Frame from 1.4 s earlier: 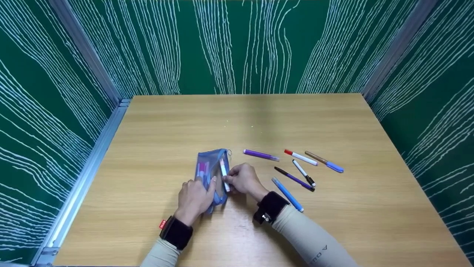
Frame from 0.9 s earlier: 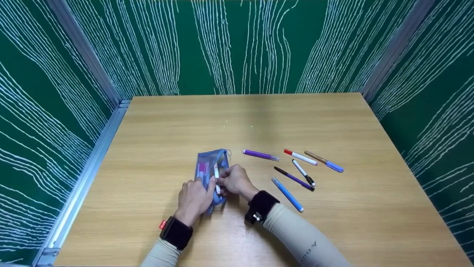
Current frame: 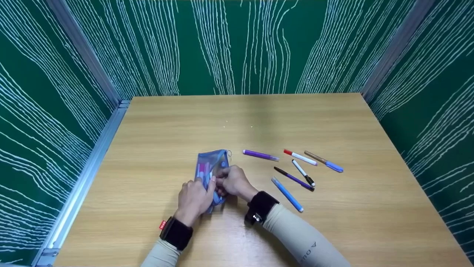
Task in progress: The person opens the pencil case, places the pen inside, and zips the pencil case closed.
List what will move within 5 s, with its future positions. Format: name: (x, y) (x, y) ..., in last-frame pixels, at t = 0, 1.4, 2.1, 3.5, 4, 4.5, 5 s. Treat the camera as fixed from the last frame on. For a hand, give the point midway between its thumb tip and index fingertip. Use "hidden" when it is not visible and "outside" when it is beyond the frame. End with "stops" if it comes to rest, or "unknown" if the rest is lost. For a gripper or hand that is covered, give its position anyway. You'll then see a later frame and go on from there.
light blue pen: (287, 194) hidden hidden (287, 194) (285, 193) (274, 185) (262, 179)
right hand: (223, 180) (253, 174) (273, 178) (301, 195) (300, 195) (284, 189) (270, 182)

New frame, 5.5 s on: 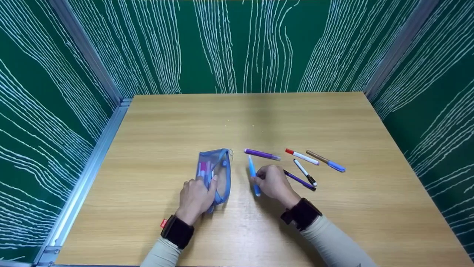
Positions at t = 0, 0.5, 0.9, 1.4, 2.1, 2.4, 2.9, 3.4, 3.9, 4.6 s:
light blue pen: (253, 176) (245, 174) (238, 172) (231, 174) (218, 176) stops
right hand: (262, 178) (253, 176) (247, 175) (239, 177) (228, 181) (229, 180) (233, 179) (238, 177) (249, 171) (268, 158)

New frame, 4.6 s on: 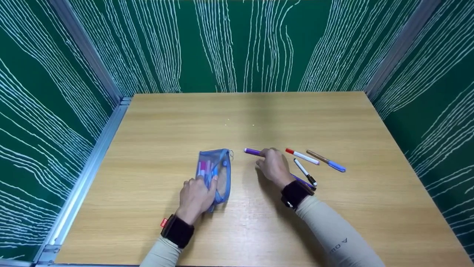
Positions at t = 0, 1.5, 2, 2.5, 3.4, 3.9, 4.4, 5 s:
purple marker with clear cap: (261, 154) (262, 155) (262, 154) (259, 154) (242, 170) (228, 176) (220, 178) (210, 175)
right hand: (268, 158) (279, 157) (278, 157) (272, 157) (253, 174) (238, 180) (229, 179) (225, 182)

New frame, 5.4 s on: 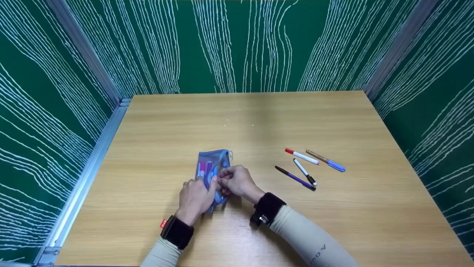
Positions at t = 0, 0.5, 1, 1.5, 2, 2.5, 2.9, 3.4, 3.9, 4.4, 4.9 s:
thin purple and black pen: (295, 178) (295, 178) (295, 178) (295, 178) (295, 178) (295, 178) (294, 178) (294, 177) (288, 176) (276, 175) (266, 175)
right hand: (229, 179) (237, 174) (251, 172) (264, 171) (277, 170) (299, 172) (311, 174) (311, 174) (306, 176) (290, 178) (276, 174)

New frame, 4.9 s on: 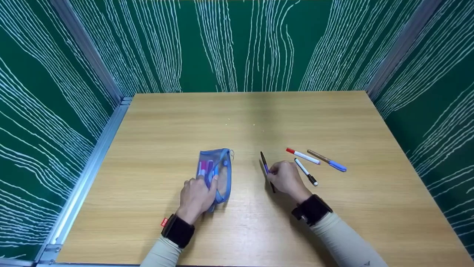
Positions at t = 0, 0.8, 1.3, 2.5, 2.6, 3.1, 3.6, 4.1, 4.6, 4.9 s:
thin purple and black pen: (267, 172) (247, 171) (231, 173) (214, 180) (212, 179) hidden hidden hidden hidden hidden
right hand: (277, 174) (257, 174) (242, 176) (226, 179) (226, 179) (234, 175) (242, 173) (255, 172) (271, 169) (286, 166)

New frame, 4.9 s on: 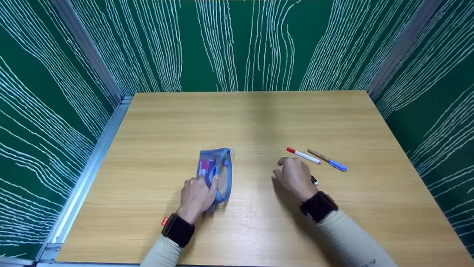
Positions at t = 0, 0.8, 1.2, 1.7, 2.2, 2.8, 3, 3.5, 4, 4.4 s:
white marker with black cap: (313, 179) (305, 170) (305, 169) (301, 170) (288, 170) (268, 167) (261, 168) (246, 170) (233, 172) (226, 175)
right hand: (286, 166) (323, 170) (322, 169) (316, 174) (297, 172) (277, 169) (270, 170) (254, 173) (242, 174) (234, 176)

